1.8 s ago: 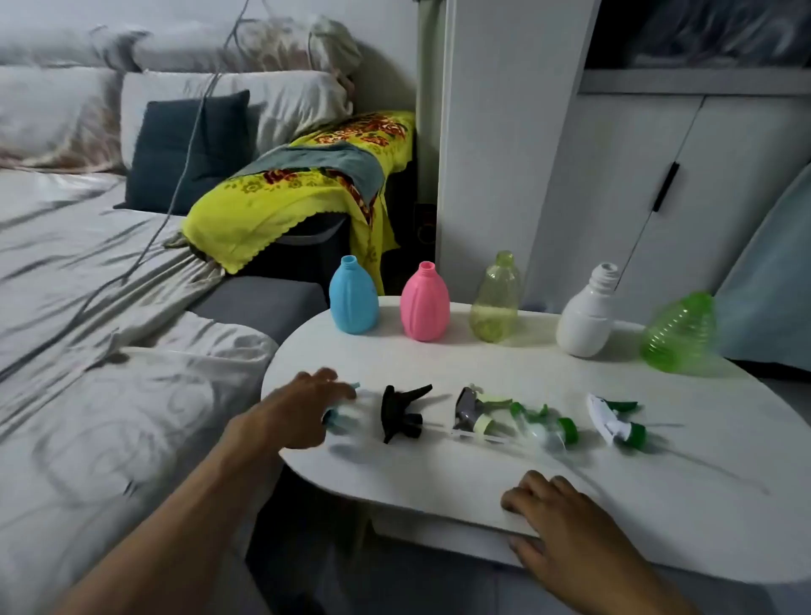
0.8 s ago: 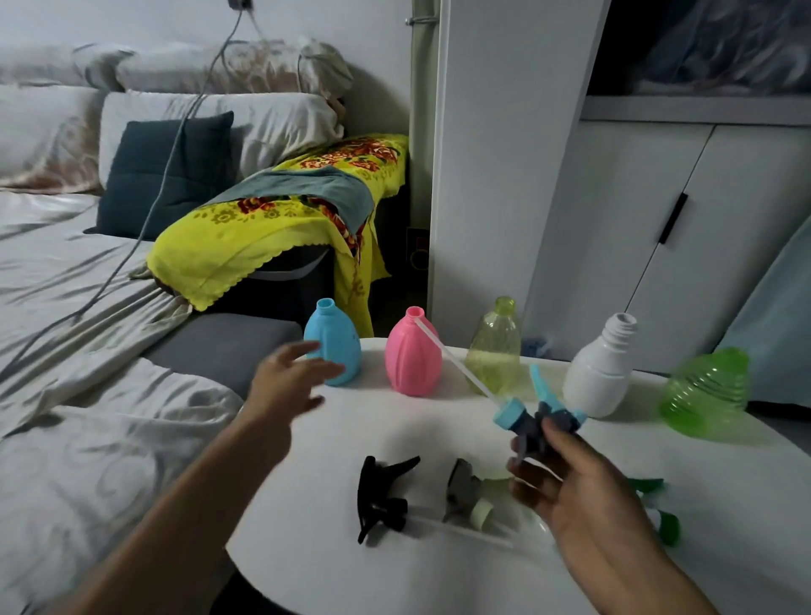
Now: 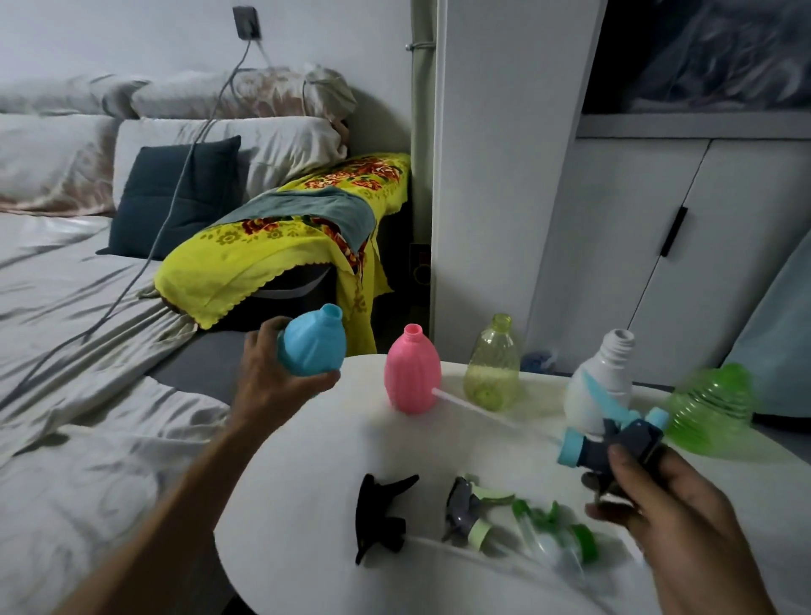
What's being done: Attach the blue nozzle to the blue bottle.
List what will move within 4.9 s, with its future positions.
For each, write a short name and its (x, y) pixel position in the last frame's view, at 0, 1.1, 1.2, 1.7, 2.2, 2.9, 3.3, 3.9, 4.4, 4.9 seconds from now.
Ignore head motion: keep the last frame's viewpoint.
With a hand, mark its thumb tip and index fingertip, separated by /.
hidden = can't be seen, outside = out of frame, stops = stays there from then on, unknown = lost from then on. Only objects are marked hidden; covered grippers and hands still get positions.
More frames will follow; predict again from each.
blue and gray spray nozzle: (618, 444) (585, 450) (583, 455) (579, 452) (551, 489) (570, 516) (583, 519) (589, 538) (596, 593) (625, 494)
blue bottle: (312, 342) (440, 458) (441, 458) (448, 469) (447, 486) (460, 517) (453, 489) (459, 485) (467, 503) (489, 509)
left hand: (339, 379)/(294, 325) (448, 518)/(430, 401) (447, 519)/(432, 402) (450, 531)/(438, 411) (453, 552)/(442, 424) (461, 598)/(466, 448) (455, 554)/(449, 426) (455, 544)/(456, 424) (453, 556)/(472, 447) (510, 586)/(484, 440)
right hand: (604, 456)/(593, 442) (575, 472)/(576, 447) (574, 481)/(575, 451) (562, 481)/(580, 424) (562, 500)/(543, 454) (536, 546)/(540, 503) (529, 545)/(539, 487) (540, 500)/(548, 477) (537, 531)/(543, 520) (580, 484)/(556, 487)

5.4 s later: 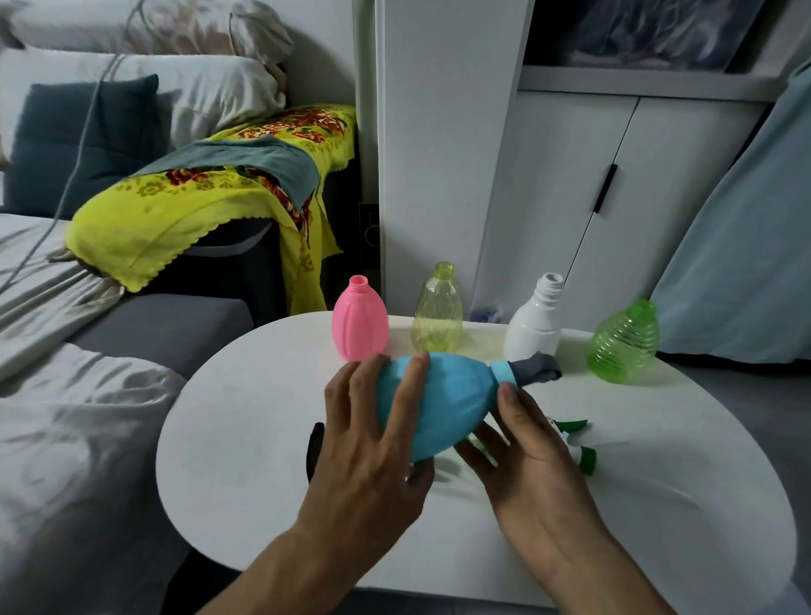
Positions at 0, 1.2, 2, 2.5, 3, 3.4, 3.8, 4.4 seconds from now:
blue and gray spray nozzle: (530, 370) (557, 355) (558, 354) (539, 359) (561, 356) (573, 355) (580, 352) (569, 354)
blue bottle: (437, 402) (454, 439) (460, 449) (467, 470) (457, 440) (459, 422) (461, 418) (452, 428)
left hand: (426, 461)/(415, 360) (469, 507)/(452, 399) (473, 506)/(457, 404) (486, 521)/(459, 410) (453, 446)/(448, 387) (451, 458)/(441, 376) (471, 476)/(444, 377) (462, 480)/(438, 375)
right hand: (495, 389)/(476, 370) (533, 375)/(501, 366) (528, 380)/(503, 373) (521, 383)/(487, 374) (530, 373)/(500, 364) (541, 369)/(516, 357) (545, 370)/(520, 356) (542, 369)/(512, 355)

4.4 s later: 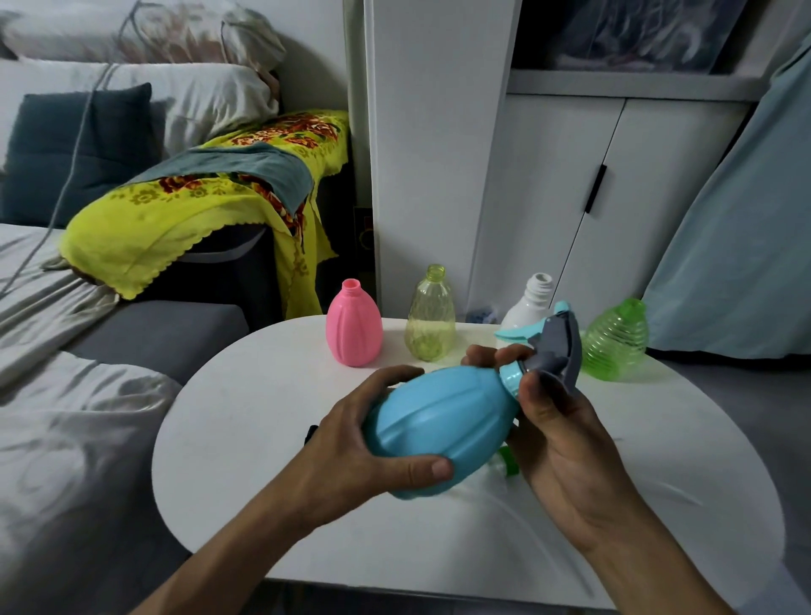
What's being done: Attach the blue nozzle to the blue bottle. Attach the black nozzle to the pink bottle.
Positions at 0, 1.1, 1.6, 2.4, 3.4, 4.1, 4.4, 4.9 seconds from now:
blue and gray spray nozzle: (550, 351) (311, 254) (259, 261) (253, 254) stops
blue bottle: (441, 426) (303, 343) (275, 326) (266, 319) stops
black spray nozzle: (310, 434) (310, 434) (310, 434) (307, 454) (582, 308) (587, 311) (582, 309) (486, 355)
pink bottle: (354, 326) (354, 326) (354, 326) (354, 326) (364, 313) (374, 358) (370, 357) (399, 373)
left hand: (450, 477)/(427, 375) (333, 365)/(287, 297) (287, 340)/(262, 299) (222, 333)/(206, 305) (393, 335)/(347, 296) (371, 412)/(358, 322) (370, 411)/(356, 320) (404, 423)/(398, 328)
right hand: (526, 367)/(499, 354) (422, 445)/(425, 396) (402, 463)/(404, 447) (349, 537)/(332, 468) (565, 345)/(624, 281) (565, 347)/(624, 279) (559, 340)/(618, 277) (459, 394)/(494, 350)

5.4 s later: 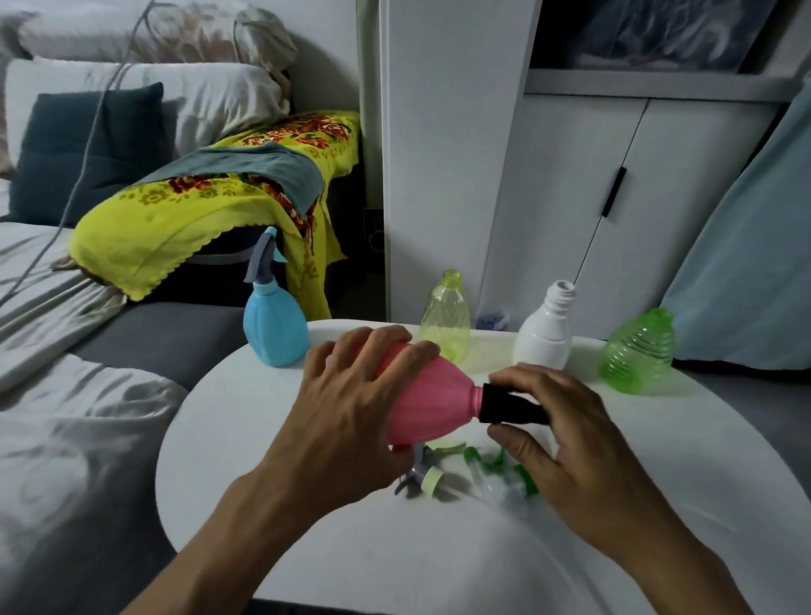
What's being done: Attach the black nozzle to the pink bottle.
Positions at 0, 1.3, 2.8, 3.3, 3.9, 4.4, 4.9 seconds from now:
black spray nozzle: (512, 406) (563, 480) (492, 427) (518, 473) (539, 341) (555, 342) (552, 343)
pink bottle: (426, 398) (450, 418) (416, 419) (428, 400) (483, 508) (488, 479) (480, 479)
left hand: (422, 451)/(427, 349) (443, 470)/(462, 371) (420, 476)/(431, 366) (417, 442)/(436, 355) (495, 498)/(522, 444) (501, 511)/(509, 416) (491, 511)/(508, 416)
right hand: (491, 429)/(484, 385) (518, 417)/(511, 436) (476, 434)/(475, 398) (489, 410)/(488, 448) (540, 387)/(500, 362) (550, 374)/(517, 357) (541, 383)/(514, 366)

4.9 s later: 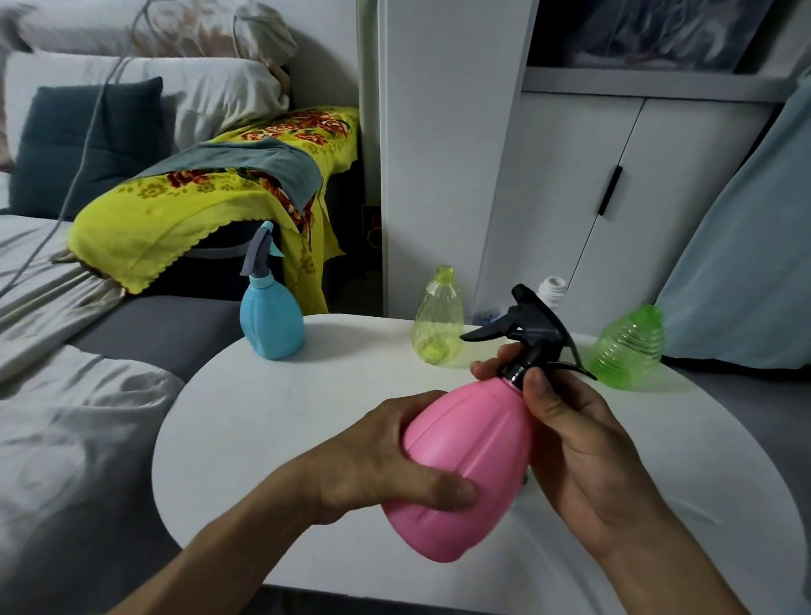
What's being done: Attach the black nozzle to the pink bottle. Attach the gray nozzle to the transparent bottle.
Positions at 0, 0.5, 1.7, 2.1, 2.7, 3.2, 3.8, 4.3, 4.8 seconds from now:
black spray nozzle: (532, 334) (540, 333) (351, 265) (354, 263) stops
pink bottle: (461, 464) (470, 448) (359, 330) (361, 325) stops
gray and pale green spray nozzle: (417, 463) (417, 463) (417, 463) (409, 443) (471, 381) (654, 316) (677, 310) (717, 329) (638, 330)
transparent yellowish bottle: (438, 318) (438, 318) (438, 318) (438, 318) (438, 318) (444, 311) (455, 282) (378, 378) (378, 389)
left hand: (472, 495)/(492, 406) (488, 494)/(490, 394) (380, 336)/(346, 292) (381, 333)/(342, 293) (400, 281)/(376, 258) (471, 330)/(414, 282) (492, 290)/(445, 253) (375, 436)/(366, 355) (373, 446)/(366, 366)
right hand: (525, 374)/(499, 358) (533, 368)/(503, 344) (457, 436)/(458, 415) (410, 465)/(409, 432) (455, 411)/(477, 387) (630, 366)/(646, 319) (658, 353)/(663, 329) (676, 351)/(749, 307) (607, 360)/(669, 304)

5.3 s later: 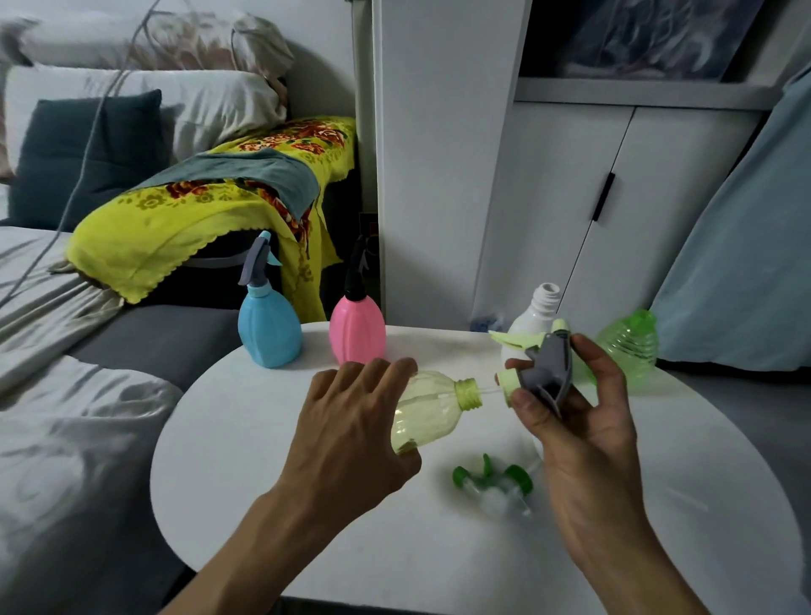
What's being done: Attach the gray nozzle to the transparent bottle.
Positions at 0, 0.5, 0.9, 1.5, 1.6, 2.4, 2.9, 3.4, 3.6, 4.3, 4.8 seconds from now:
gray and pale green spray nozzle: (540, 368) (527, 377) (504, 396) (498, 447) (493, 454) (511, 455) (513, 453) (517, 455) (514, 450) (538, 377) (552, 357)
transparent yellowish bottle: (413, 411) (416, 415) (407, 417) (402, 442) (401, 446) (416, 441) (418, 440) (421, 442) (419, 441) (455, 471) (482, 531)
left hand: (406, 468)/(404, 383) (408, 472)/(408, 386) (393, 473)/(398, 390) (387, 489)/(407, 407) (387, 490)/(407, 409) (390, 480)/(412, 404) (397, 481)/(415, 403) (399, 482)/(417, 404) (402, 480)/(419, 400) (496, 500)/(481, 444) (510, 493)/(527, 493)
right hand: (517, 402)/(561, 337) (497, 412)/(547, 345) (478, 412)/(500, 373) (462, 471)/(470, 435) (461, 477)/(468, 443) (475, 447)/(482, 409) (471, 460)/(480, 401) (479, 450)/(483, 400) (472, 465)/(481, 401) (565, 382)/(503, 383) (549, 392)/(524, 381)

